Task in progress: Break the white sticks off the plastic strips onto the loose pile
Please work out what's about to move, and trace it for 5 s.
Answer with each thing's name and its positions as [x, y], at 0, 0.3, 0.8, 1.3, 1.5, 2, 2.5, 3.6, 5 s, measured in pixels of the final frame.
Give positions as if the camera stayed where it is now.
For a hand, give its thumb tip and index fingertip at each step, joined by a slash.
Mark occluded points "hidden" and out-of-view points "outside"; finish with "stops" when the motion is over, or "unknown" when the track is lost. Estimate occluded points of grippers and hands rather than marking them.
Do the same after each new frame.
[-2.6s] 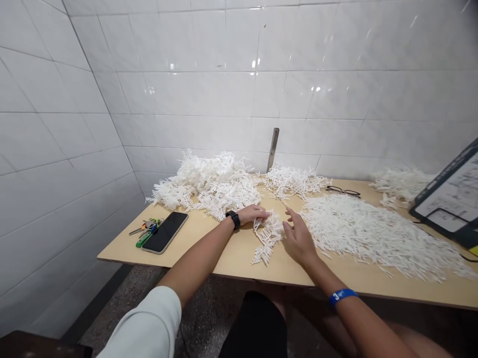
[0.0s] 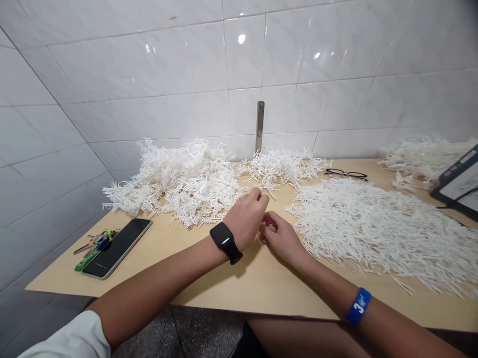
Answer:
white plastic strip with sticks: [250, 237] [252, 236] [247, 240] [249, 243] [250, 243] [250, 246] [247, 242] [252, 251] [249, 255]
left hand: [254, 212]/[262, 211] [260, 213]/[259, 214] [262, 226]/[260, 229] [262, 225]/[257, 233] [261, 225]/[262, 233] [267, 234]/[261, 238] [269, 238]/[258, 246] [272, 246]/[265, 253] [273, 251]/[262, 261]
right hand: [259, 224]/[261, 226] [261, 222]/[263, 223] [265, 221]/[265, 230] [263, 222]/[268, 229] [266, 223]/[274, 236] [266, 230]/[274, 239] [283, 231]/[297, 239] [271, 246]/[283, 258] [269, 252]/[284, 266]

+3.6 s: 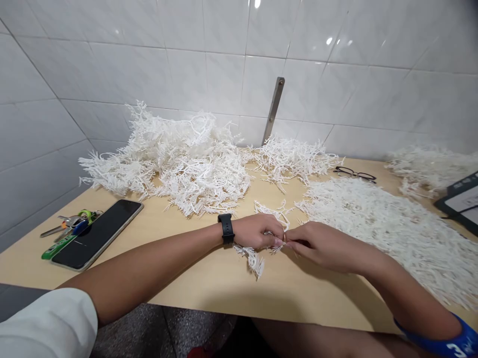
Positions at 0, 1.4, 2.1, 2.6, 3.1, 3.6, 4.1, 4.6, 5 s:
white plastic strip with sticks: [261, 249] [260, 255] [253, 244] [253, 238] [258, 233] [258, 225] [258, 229] [256, 231] [261, 236]
left hand: [286, 246]/[276, 252] [293, 255]/[275, 262] [282, 228]/[272, 240] [280, 215]/[276, 227] [278, 208]/[286, 214] [264, 196]/[271, 199] [269, 202]/[272, 207] [271, 203]/[267, 214] [269, 215]/[255, 220]
right hand: [285, 246]/[298, 260] [286, 253]/[300, 269] [317, 219]/[313, 225] [293, 237]/[291, 235] [298, 226]/[292, 228] [306, 215]/[301, 218] [300, 221]/[298, 211] [290, 219]/[288, 220] [320, 235]/[342, 252]

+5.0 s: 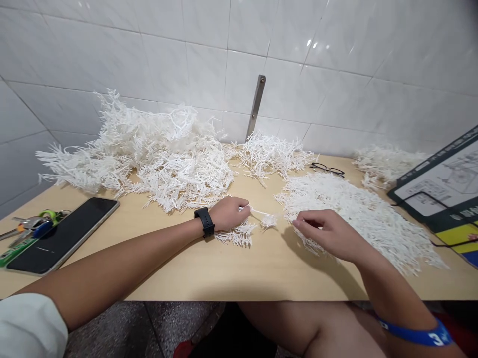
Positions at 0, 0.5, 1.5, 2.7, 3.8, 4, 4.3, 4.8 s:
white plastic strip with sticks: [243, 228] [248, 232] [247, 229] [250, 231] [247, 223] [251, 221] [254, 220] [251, 225]
left hand: [250, 208]/[237, 213] [251, 214]/[240, 214] [251, 211]/[240, 216] [263, 229]/[252, 234] [263, 210]/[254, 209] [266, 216]/[257, 214] [263, 222]/[255, 224] [264, 225]/[248, 229]
right hand: [293, 223]/[311, 237] [305, 237]/[329, 250] [308, 209]/[315, 220] [278, 225]/[288, 239] [251, 220]/[249, 218] [255, 226]/[253, 224] [257, 224]/[256, 205] [266, 225]/[282, 235]

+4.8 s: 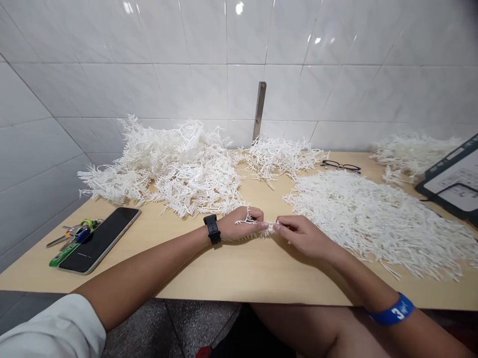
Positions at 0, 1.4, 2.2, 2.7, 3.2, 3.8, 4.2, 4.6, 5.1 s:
white plastic strip with sticks: [259, 227] [263, 241] [255, 231] [258, 231] [252, 224] [258, 230] [258, 226] [259, 228] [259, 223]
left hand: [271, 226]/[257, 231] [274, 242]/[262, 246] [269, 233]/[261, 237] [269, 232]/[261, 234] [265, 224]/[252, 230] [266, 223]/[254, 230] [269, 220]/[258, 229] [268, 223]/[257, 231] [271, 215]/[263, 226]
right hand: [274, 226]/[291, 236] [287, 248]/[304, 248] [269, 235]/[282, 247] [274, 221]/[275, 226] [290, 216]/[307, 231] [269, 233]/[284, 247] [282, 216]/[284, 223] [272, 235]/[289, 246] [277, 215]/[283, 228]

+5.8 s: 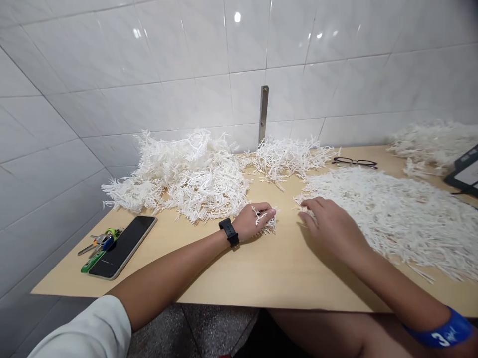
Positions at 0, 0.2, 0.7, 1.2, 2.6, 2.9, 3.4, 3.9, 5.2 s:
white plastic strip with sticks: [266, 221] [266, 222] [258, 213] [267, 225] [263, 228] [261, 230] [266, 228] [269, 232] [261, 227]
left hand: [277, 211]/[267, 222] [280, 214]/[271, 225] [270, 208]/[259, 219] [281, 215]/[272, 227] [272, 202]/[286, 203] [267, 198]/[285, 199] [274, 205]/[283, 217] [289, 233]/[276, 245] [282, 217]/[266, 231]
right hand: [301, 213]/[299, 218] [274, 222]/[282, 236] [287, 233]/[301, 250] [274, 224]/[284, 239] [292, 216]/[287, 223] [277, 225]/[269, 214] [282, 229]/[283, 238] [287, 242]/[300, 249] [274, 225]/[279, 235]

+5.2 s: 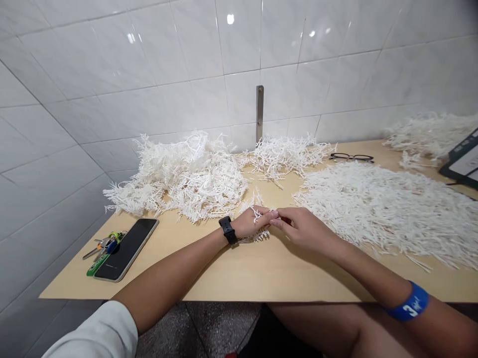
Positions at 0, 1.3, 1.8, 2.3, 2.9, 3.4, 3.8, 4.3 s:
white plastic strip with sticks: [260, 225] [257, 230] [272, 223] [277, 231] [276, 237] [272, 238] [264, 226] [270, 233]
left hand: [280, 214]/[266, 228] [263, 195]/[262, 211] [279, 212]/[272, 217] [283, 234]/[279, 225] [287, 241]/[276, 237] [284, 239]/[273, 242] [277, 224]/[261, 228] [280, 227]/[268, 235]
right hand: [273, 222]/[278, 232] [273, 229]/[280, 239] [292, 222]/[306, 229] [282, 222]/[285, 231] [288, 236]/[301, 244] [281, 234]/[291, 246] [299, 214]/[293, 216] [272, 232]/[283, 246]

